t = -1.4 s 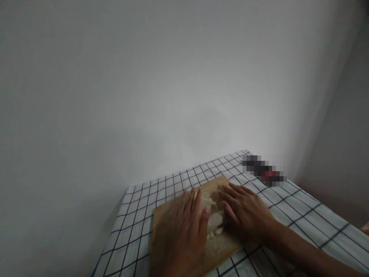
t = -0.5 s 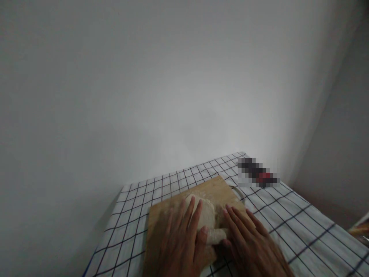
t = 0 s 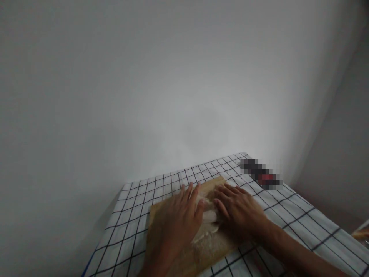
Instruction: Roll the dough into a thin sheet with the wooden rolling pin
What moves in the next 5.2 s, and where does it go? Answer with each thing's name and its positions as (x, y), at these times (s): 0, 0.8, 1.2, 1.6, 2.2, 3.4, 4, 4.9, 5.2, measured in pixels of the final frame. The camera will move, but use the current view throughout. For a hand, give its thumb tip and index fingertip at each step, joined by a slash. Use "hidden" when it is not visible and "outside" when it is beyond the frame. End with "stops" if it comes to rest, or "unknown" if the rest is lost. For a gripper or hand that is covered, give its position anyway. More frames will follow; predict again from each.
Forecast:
wooden rolling pin: (208, 216) (212, 227) (208, 206) (203, 201) (208, 215) (200, 197) (204, 209) (201, 197) (202, 198)
left hand: (202, 204)/(200, 187) (205, 222)/(205, 200) (196, 199)/(194, 185) (190, 190)/(188, 181) (199, 203)/(198, 186) (189, 184)/(188, 183) (195, 198)/(195, 183) (190, 186)/(189, 177) (191, 189)/(190, 177)
right hand: (217, 201)/(213, 196) (223, 219)/(215, 205) (205, 181)/(203, 179) (195, 177)/(195, 178) (218, 207)/(210, 192) (193, 176)/(194, 179) (211, 197)/(205, 188) (200, 177)/(199, 173) (205, 185)/(203, 183)

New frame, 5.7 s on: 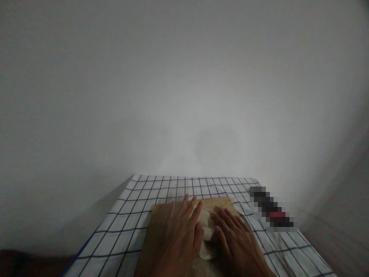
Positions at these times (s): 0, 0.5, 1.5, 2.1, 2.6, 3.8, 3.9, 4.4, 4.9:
wooden rolling pin: (208, 234) (205, 242) (204, 221) (204, 246) (203, 230) (201, 220) (202, 224) (205, 258) (205, 258)
left hand: (198, 227)/(205, 207) (194, 245)/(204, 220) (198, 209)/(200, 195) (190, 260)/(202, 234) (197, 228)/(203, 210) (196, 208)/(196, 197) (196, 212)/(196, 201) (193, 262)/(200, 235) (191, 240)/(199, 212)
right hand: (219, 232)/(211, 216) (216, 252)/(208, 226) (215, 207)/(212, 200) (217, 254)/(210, 230) (214, 222)/(206, 210) (216, 214)/(214, 208) (217, 218)/(214, 215) (223, 260)/(217, 233) (222, 246)/(216, 231)

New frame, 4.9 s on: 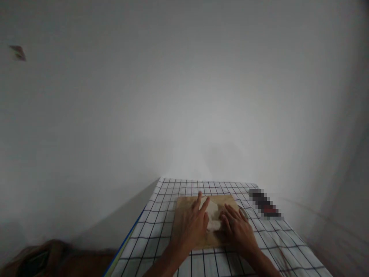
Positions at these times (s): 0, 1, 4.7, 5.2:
wooden rolling pin: (213, 225) (213, 214) (211, 219) (213, 212)
left hand: (204, 213)/(209, 197) (206, 198)/(207, 191) (205, 204)/(206, 197) (206, 196)/(203, 189)
right hand: (224, 218)/(220, 212) (222, 202)/(219, 195) (225, 215)/(221, 212) (222, 200)/(220, 198)

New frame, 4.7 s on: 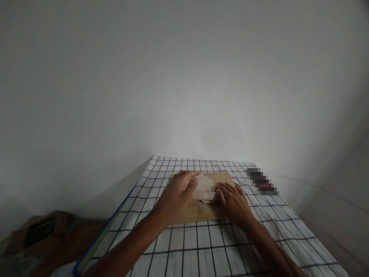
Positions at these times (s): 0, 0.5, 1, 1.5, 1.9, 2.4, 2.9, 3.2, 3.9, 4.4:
wooden rolling pin: (205, 196) (208, 190) (207, 192) (210, 199) (209, 204) (209, 191) (208, 190) (210, 196) (209, 196) (208, 190)
left hand: (198, 181)/(200, 175) (201, 174)/(198, 167) (201, 176)/(200, 169) (203, 189)/(203, 178) (202, 194)/(205, 182) (202, 181)/(203, 171) (201, 177)/(200, 170) (204, 188)/(205, 174) (204, 188)/(205, 176) (203, 174)/(204, 170)
right hand: (220, 193)/(216, 190) (218, 179)/(215, 177) (219, 182)/(215, 176) (221, 195)/(217, 185) (221, 209)/(218, 193) (217, 179)/(212, 174) (215, 177)/(212, 172) (220, 191)/(215, 184) (218, 191)/(214, 183) (218, 181)/(215, 177)

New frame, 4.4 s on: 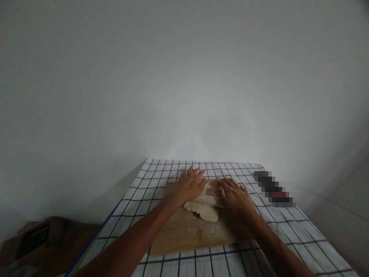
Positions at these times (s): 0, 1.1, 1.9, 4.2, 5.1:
wooden rolling pin: (210, 200) (232, 201) (245, 162) (215, 203) (211, 196)
pale sheet of dough: (205, 204) hidden (199, 184) (208, 204) (208, 204)
right hand: (222, 189)/(218, 184) (253, 221)/(246, 212) (249, 173)/(243, 174) (226, 190)/(221, 181) (217, 179)/(215, 176)

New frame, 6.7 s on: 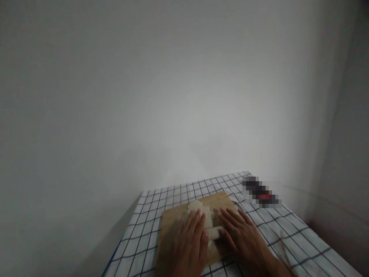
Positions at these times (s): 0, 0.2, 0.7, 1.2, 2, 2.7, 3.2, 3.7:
wooden rolling pin: (212, 233) (210, 227) (205, 208) (206, 207) (215, 231) (198, 215) (199, 206) (198, 213)
left hand: (205, 236)/(208, 216) (203, 226)/(206, 211) (197, 190)/(196, 194) (197, 190)/(195, 194) (210, 240)/(210, 223) (191, 207)/(190, 195) (192, 196)/(194, 193) (189, 204)/(192, 199)
right hand: (224, 232)/(215, 216) (219, 220)/(213, 212) (206, 186)/(211, 193) (209, 187)/(210, 189) (228, 234)/(220, 228) (206, 205)/(202, 195) (204, 190)/(205, 190) (206, 202)/(205, 200)

